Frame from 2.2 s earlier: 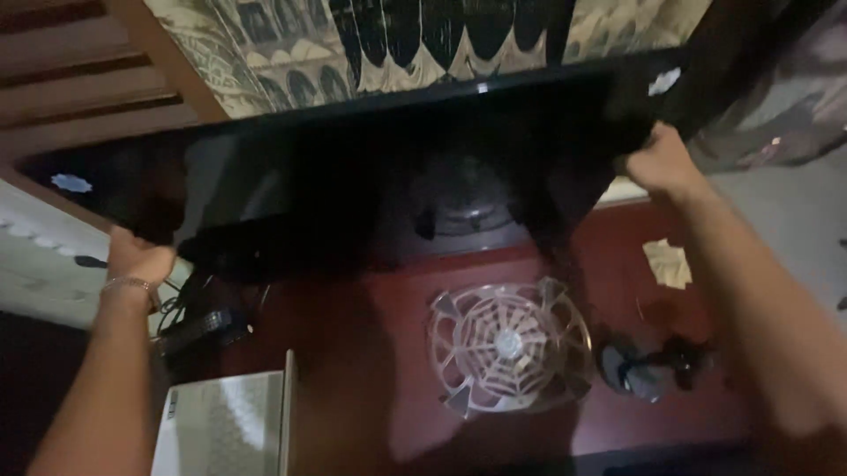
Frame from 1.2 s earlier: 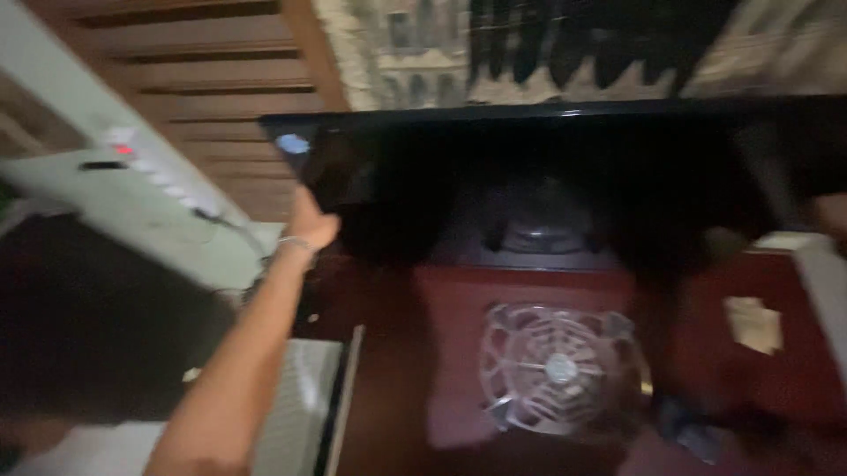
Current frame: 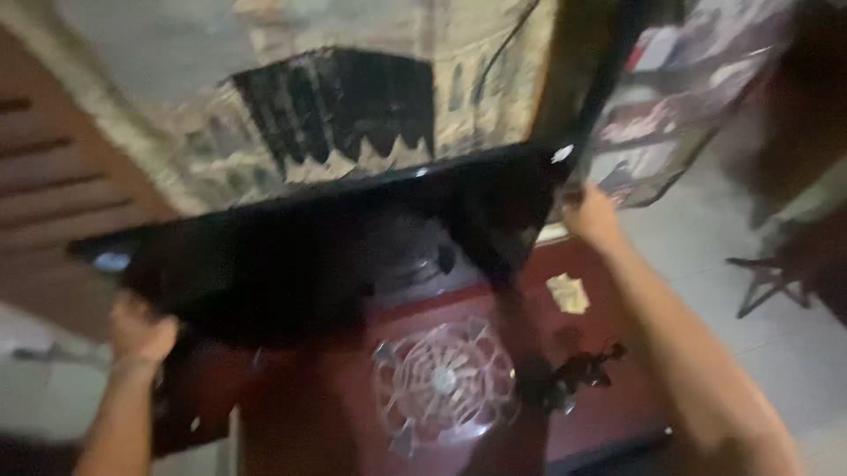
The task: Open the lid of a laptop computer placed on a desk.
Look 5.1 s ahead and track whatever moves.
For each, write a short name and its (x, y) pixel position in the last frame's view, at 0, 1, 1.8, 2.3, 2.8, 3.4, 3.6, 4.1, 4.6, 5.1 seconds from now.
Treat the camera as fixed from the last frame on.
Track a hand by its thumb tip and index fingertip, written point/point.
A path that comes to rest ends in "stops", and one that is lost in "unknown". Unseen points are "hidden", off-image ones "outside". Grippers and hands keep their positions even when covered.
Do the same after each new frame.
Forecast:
black flat-screen TV: (347, 245) (413, 213) (374, 242) (352, 257) (385, 219) stops
left hand: (170, 315)/(152, 292) (184, 325)/(156, 286) (189, 321)/(156, 290) (186, 351)/(139, 324) (143, 428)/(123, 404) (183, 428)/(170, 378) (176, 431)/(174, 379) (175, 429)/(146, 387) (179, 427)/(147, 382) (62, 469)/(82, 459)
right hand: (563, 200)/(572, 189) (527, 174)/(537, 159) (544, 198)/(556, 169) (524, 114)/(548, 99) (413, 247)/(407, 223) (322, 382)/(332, 369) (315, 397)/(323, 382) (306, 394)/(311, 373) (356, 408)/(358, 387) (380, 471)/(392, 463)

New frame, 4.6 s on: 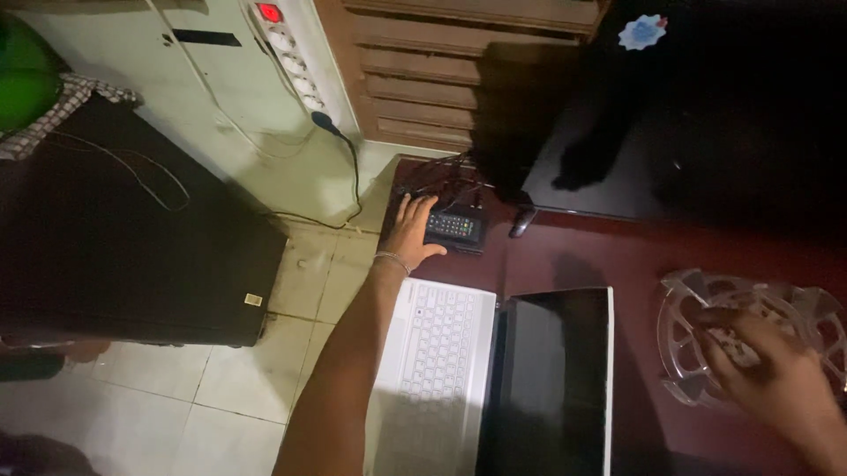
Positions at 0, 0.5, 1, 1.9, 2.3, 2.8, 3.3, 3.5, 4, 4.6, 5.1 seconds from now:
white laptop: (479, 383) (479, 383) (479, 383) (479, 383) (479, 383) (479, 383) (479, 383) (479, 383) (479, 383) (474, 400) (474, 393)
left hand: (444, 252)/(434, 198) (344, 237)/(351, 234) (307, 436)/(313, 436) outside outside outside outside outside outside/(325, 449) outside/(328, 452) (337, 475)/(327, 455)
right hand: (705, 349)/(713, 328) (666, 409)/(668, 405) outside outside outside outside outside outside outside outside outside

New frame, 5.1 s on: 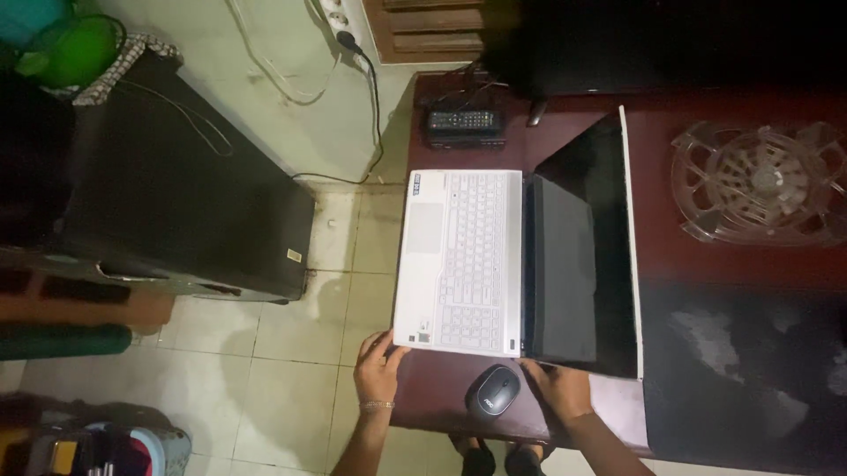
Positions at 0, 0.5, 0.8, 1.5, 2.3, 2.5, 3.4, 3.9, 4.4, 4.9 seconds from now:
white laptop: (513, 262) (514, 259) (507, 257) (492, 259) stops
clear spiderweb laptop cooling pad: (765, 182) (765, 182) (765, 182) (765, 182) (765, 182) (765, 182) (765, 182) (765, 182) (746, 215) (750, 346)
left hand: (405, 349)/(393, 334) (407, 343)/(396, 331) (410, 337)/(396, 324) outside/(666, 430) (675, 365)/(655, 338) (690, 371)/(680, 340) (752, 422)/(737, 391) (698, 292)/(654, 272) (699, 236)/(661, 227) (677, 354)/(641, 330)
right hand: (524, 364)/(526, 358) (522, 355)/(531, 351) (520, 351)/(536, 338) (741, 415)/(782, 393) (747, 372)/(760, 336) (736, 394)/(733, 357) (742, 408)/(732, 389) outside (811, 233)/(811, 233) (829, 398)/(828, 387)

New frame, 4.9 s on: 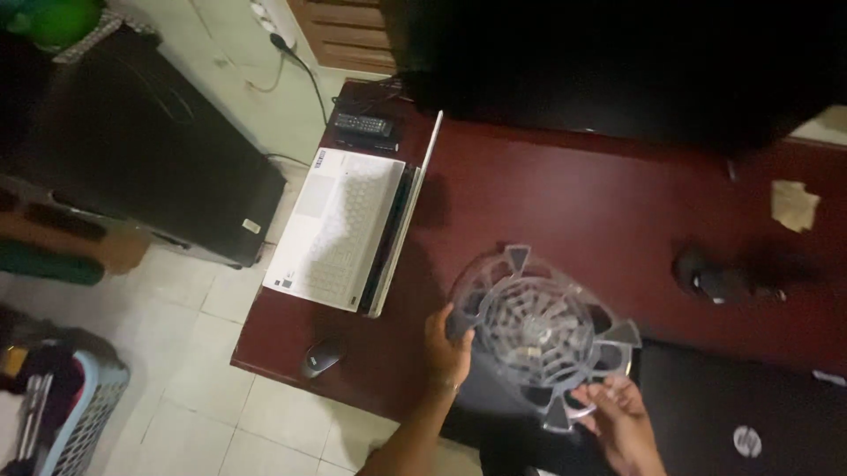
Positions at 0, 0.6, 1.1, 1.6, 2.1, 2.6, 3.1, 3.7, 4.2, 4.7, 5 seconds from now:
white laptop: (364, 231) (364, 231) (364, 231) (364, 231) (351, 227) (342, 225) (343, 220) (356, 224) (355, 223) (352, 228) (352, 231)
clear spiderweb laptop cooling pad: (539, 333) (517, 404) (524, 356) (466, 328) (466, 328) (466, 328) (454, 290) (461, 276) (425, 225) (365, 168) (365, 168)
left hand: (474, 328)/(451, 304) (356, 456)/(365, 425) (218, 334)/(226, 318) (257, 198)/(269, 181) (337, 154)/(352, 138) (351, 144)/(366, 130) (352, 142)/(371, 130) (360, 145)/(378, 131) (359, 150)/(379, 133) (363, 154)/(381, 136) (367, 152)/(381, 133)
right hand: (597, 390)/(604, 382) outside (514, 420)/(520, 424) (340, 378)/(355, 380) (302, 290)/(322, 307) (309, 286)/(322, 305) (397, 295)/(414, 299) (441, 259)/(451, 272) (476, 214)/(471, 220) (317, 323)/(325, 327) (313, 263)/(322, 289)

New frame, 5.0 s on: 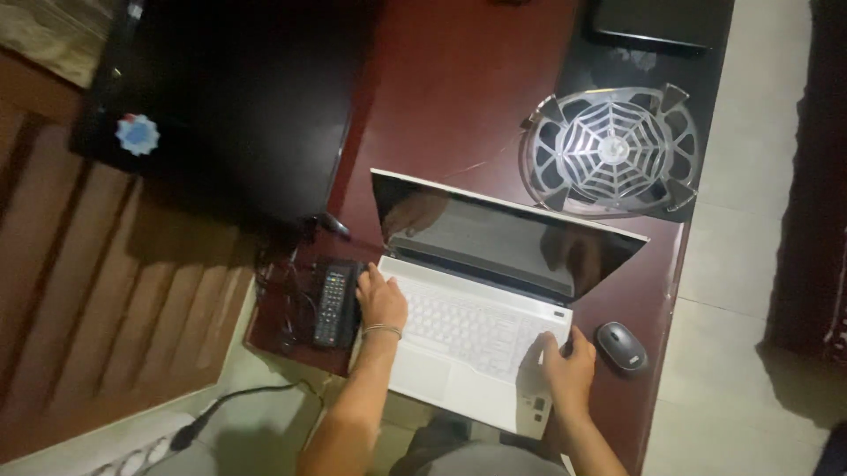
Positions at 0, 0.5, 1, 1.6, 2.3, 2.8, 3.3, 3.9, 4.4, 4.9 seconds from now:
white laptop: (474, 311) (477, 306) (481, 305) (484, 296) (525, 240) (553, 205) (570, 181) stops
left hand: (394, 278)/(370, 262) (390, 276)/(380, 269) (387, 275)/(381, 269) (385, 274)/(384, 269) (420, 227)/(418, 222) (445, 201)/(443, 196) (463, 185)/(459, 181) (467, 181)/(464, 177) (467, 181)/(463, 177) (461, 182)/(456, 177)
right hand: (548, 334)/(573, 326) (552, 334)/(565, 333) (566, 336)/(573, 332) (582, 320)/(586, 313) (622, 260)/(630, 252) (652, 221)/(664, 213) (677, 187)/(682, 182) (678, 177)/(679, 169) (679, 176)/(683, 171) (664, 174)/(676, 169)

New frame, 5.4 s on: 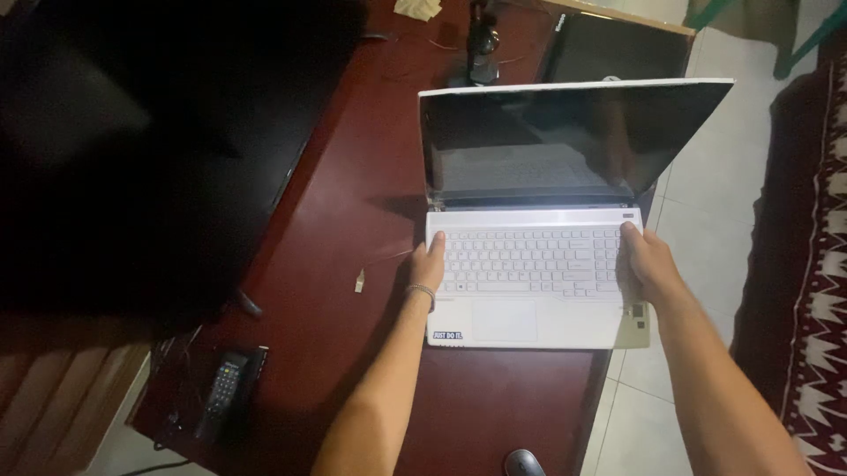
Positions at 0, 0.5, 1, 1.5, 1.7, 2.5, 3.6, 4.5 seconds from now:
white laptop: (535, 230) (512, 263) (479, 312) (469, 335) (472, 334) (500, 314) (443, 310) (458, 346)
left hand: (440, 234)/(441, 245) (411, 256)/(413, 269) (376, 289)/(381, 296) (361, 305)/(363, 306) (355, 314)/(356, 319) (358, 336)/(362, 328) (317, 323)/(314, 337) (344, 302)/(344, 305)
right hand: (627, 226)/(618, 235) (605, 270)/(596, 280) (573, 332)/(567, 335) (569, 359)/(565, 364) (575, 364)/(566, 370) (602, 384)/(584, 372) (576, 372)/(562, 359) (579, 355)/(585, 330)

